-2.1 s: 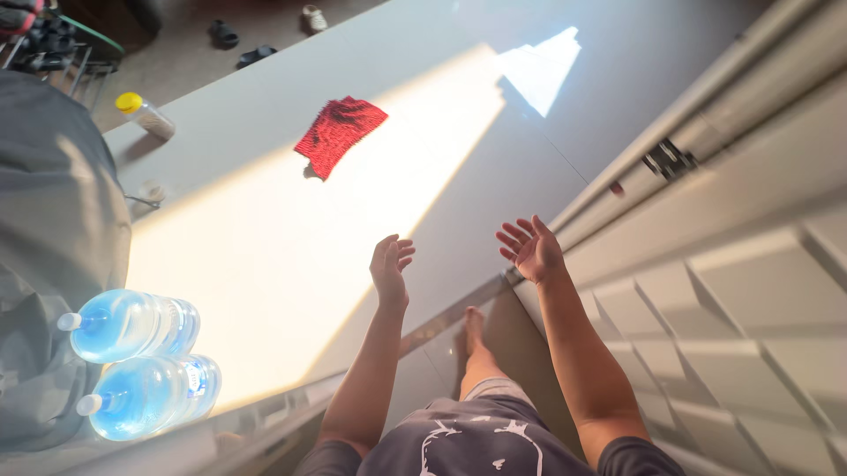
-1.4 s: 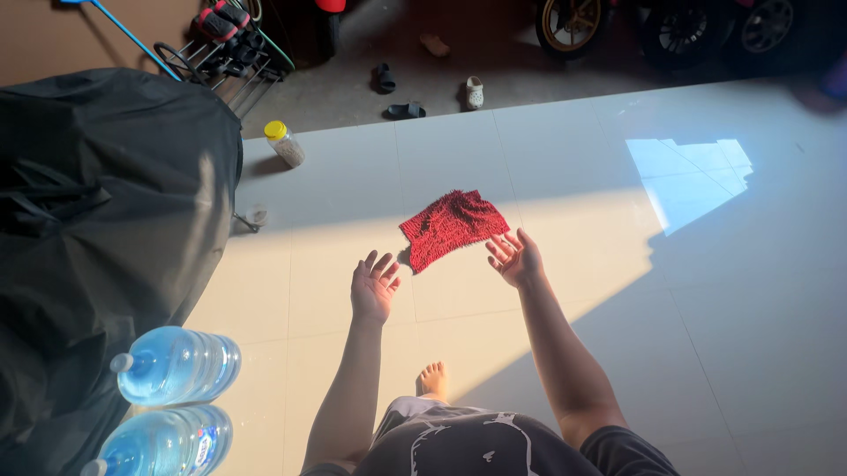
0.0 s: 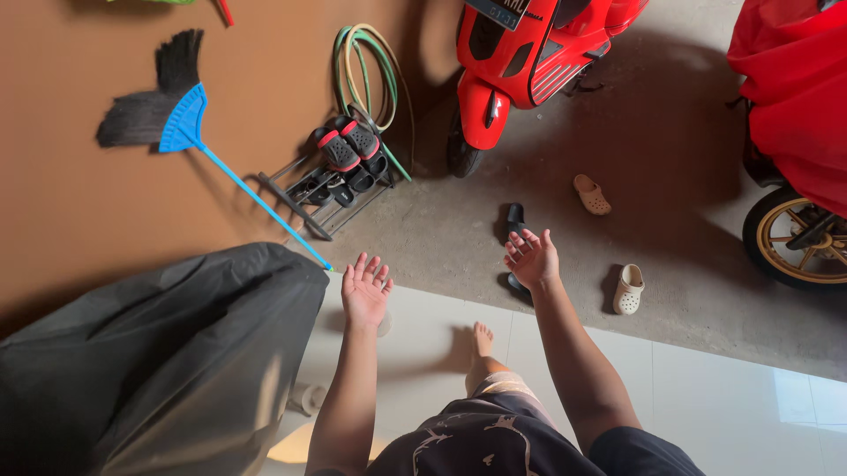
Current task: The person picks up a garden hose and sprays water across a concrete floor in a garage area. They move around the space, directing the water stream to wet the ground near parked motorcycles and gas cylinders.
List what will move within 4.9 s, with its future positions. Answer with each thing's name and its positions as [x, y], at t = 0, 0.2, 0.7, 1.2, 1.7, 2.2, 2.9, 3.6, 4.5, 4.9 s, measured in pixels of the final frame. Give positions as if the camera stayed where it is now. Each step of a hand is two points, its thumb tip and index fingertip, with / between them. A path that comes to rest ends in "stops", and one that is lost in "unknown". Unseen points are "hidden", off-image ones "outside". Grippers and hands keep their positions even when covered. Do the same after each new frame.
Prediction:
green and tan garden hose: [369, 82] [369, 82] [369, 82] [369, 82] [386, 133] [409, 133] [435, 131] [459, 154] [593, 237] [613, 171]
left hand: [349, 267]/[364, 255] [362, 212]/[375, 204] [338, 133]/[350, 131] [309, 86]/[320, 86] [316, 87]/[323, 91] [356, 65]/[348, 72] [354, 53]/[350, 65] [369, 52]/[375, 71] [608, 119]/[605, 127] [666, 64]/[674, 58]
right hand: [549, 231]/[525, 234] [537, 171]/[515, 177] [465, 76]/[453, 85] [375, 58]/[373, 65] [338, 62]/[342, 68] [380, 37]/[379, 44] [410, 34]/[408, 40] [452, 69]/[450, 82] [596, 123]/[599, 132] [628, 100]/[627, 102]

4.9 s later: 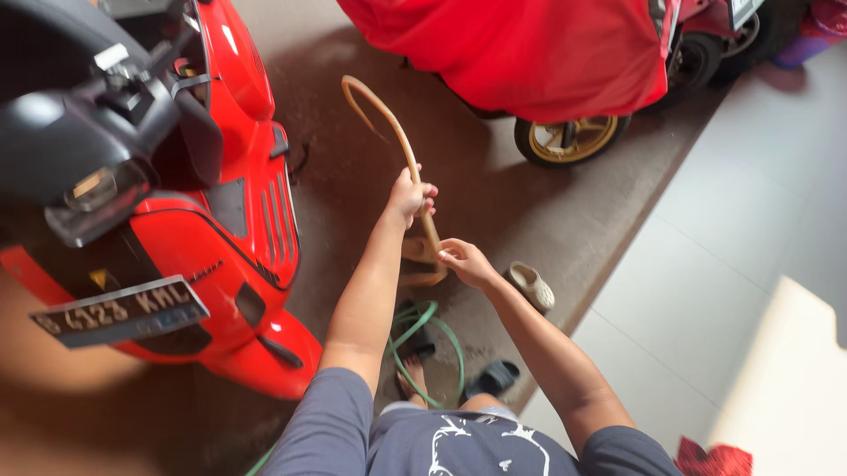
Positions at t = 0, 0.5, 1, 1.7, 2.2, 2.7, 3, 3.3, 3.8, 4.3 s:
green and tan garden hose: [429, 231] [453, 182] [462, 87] outside outside outside outside outside outside outside
left hand: [426, 188]/[417, 167] [471, 202]/[461, 188] [440, 121]/[438, 118] [334, 0]/[334, 6] outside outside outside outside outside outside
right hand: [440, 254]/[436, 250] [431, 138]/[426, 145] [450, 77]/[443, 83] outside outside outside outside outside outside outside

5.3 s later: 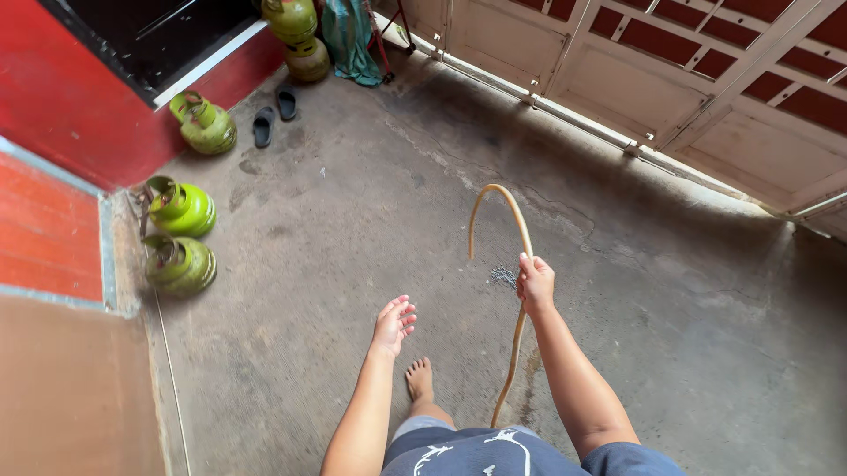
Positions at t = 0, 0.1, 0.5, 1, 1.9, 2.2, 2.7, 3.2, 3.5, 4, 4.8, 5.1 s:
green and tan garden hose: [524, 297] [505, 285] [463, 241] [539, 193] [623, 337] [579, 369] [478, 392] [464, 363] [462, 335] [508, 358] [665, 420] [635, 406]
left hand: [403, 303]/[405, 298] [391, 279]/[394, 276] [355, 241]/[359, 239] [494, 182]/[506, 199] [603, 337]/[596, 343] [606, 357]/[588, 363] [432, 360]/[423, 351] [402, 315]/[391, 306] [447, 316]/[435, 312] [560, 345]/[551, 348] [571, 244]/[566, 250] [454, 207]/[456, 214]
right hand: [523, 254]/[524, 269] [503, 246]/[506, 261] [457, 212]/[460, 226] [537, 212]/[536, 224] [712, 367]/[710, 367] [547, 356]/[541, 345] [409, 420]/[415, 409] [463, 457]/[465, 460] [520, 412]/[521, 401] [572, 370]/[573, 379] [611, 336]/[615, 342] [576, 318]/[582, 313]

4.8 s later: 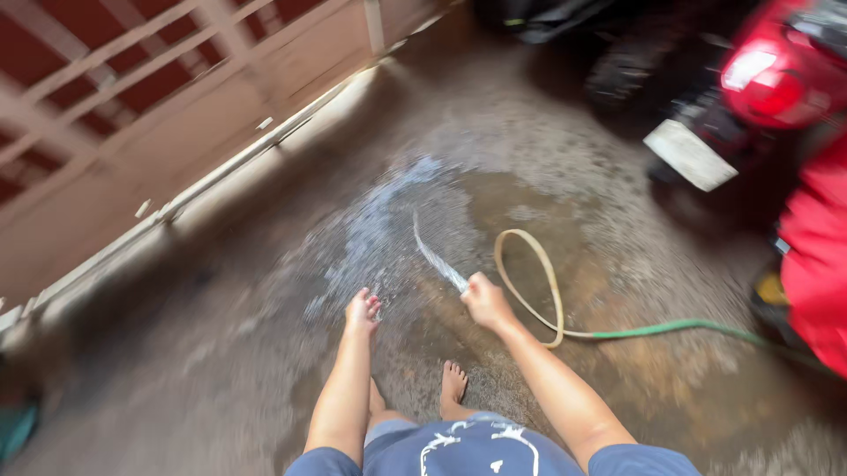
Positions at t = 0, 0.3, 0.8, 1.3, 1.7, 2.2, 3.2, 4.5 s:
green and tan garden hose: [545, 284] [531, 302] [460, 371] [406, 419] hidden hidden hidden hidden
left hand: [366, 284]/[369, 287] [281, 410]/[291, 404] outside outside outside outside outside outside
right hand: [468, 294]/[473, 290] [444, 317]/[440, 306] [348, 427]/[346, 424] outside outside outside outside outside

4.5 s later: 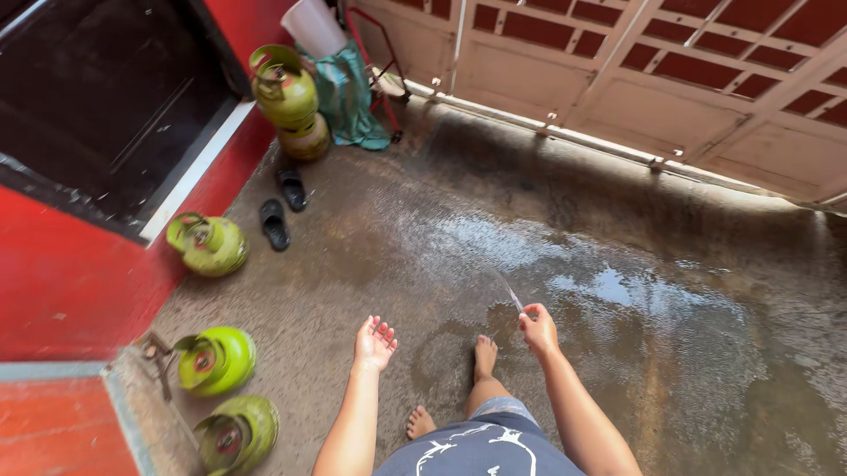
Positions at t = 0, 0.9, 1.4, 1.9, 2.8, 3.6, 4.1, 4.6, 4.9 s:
green and tan garden hose: hidden hidden hidden hidden hidden [610, 285] [574, 289] [528, 331] [521, 347]
left hand: [370, 312]/[378, 314] [422, 212]/[428, 216] [371, 175]/[379, 181] [399, 143]/[404, 147] [401, 188]/[406, 193] [402, 235]/[406, 237] [372, 264]/[377, 263] [303, 389]/[313, 383] [296, 405]/[306, 398]
right hand: [518, 310]/[521, 308] [550, 203]/[549, 203] [490, 190]/[489, 191] [445, 192]/[444, 190] [550, 188]/[548, 188] [554, 189]/[553, 191] [502, 213]/[501, 214] [452, 242]/[451, 243] [438, 269]/[438, 270]

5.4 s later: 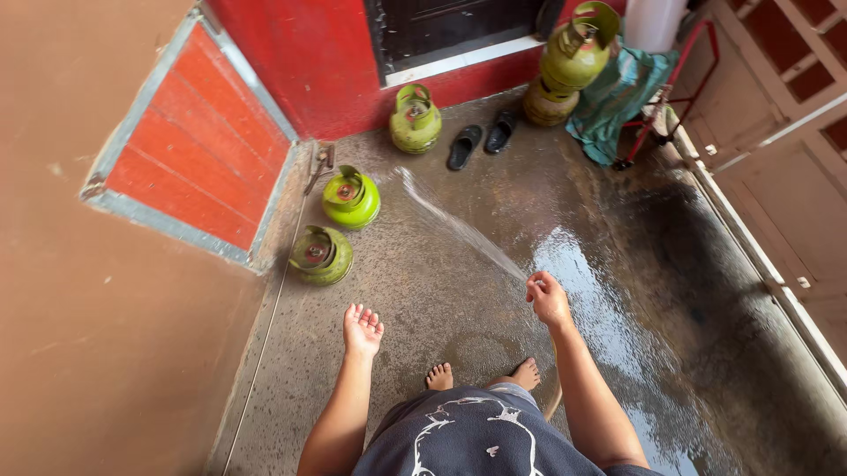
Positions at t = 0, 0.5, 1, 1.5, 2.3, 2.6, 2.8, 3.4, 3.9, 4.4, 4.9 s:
green and tan garden hose: [553, 401] [571, 396] [627, 418] [620, 407] outside outside outside outside outside hidden hidden
left hand: [351, 301]/[361, 302] [349, 316]/[359, 316] [416, 326]/[426, 326] [373, 424]/[383, 413] outside outside outside [382, 437]/[392, 439] [523, 349]/[523, 361] [598, 338]/[601, 338] [633, 306]/[625, 310]
right hand: [527, 282]/[526, 283] [536, 289]/[536, 291] [570, 327]/[567, 328] [543, 330]/[544, 331] [462, 407]/[454, 394] [493, 405]/[491, 398] [516, 416]/[516, 410] [558, 408]/[554, 401] [555, 413]/[554, 408] [632, 439]/[634, 439] [678, 387]/[676, 388]

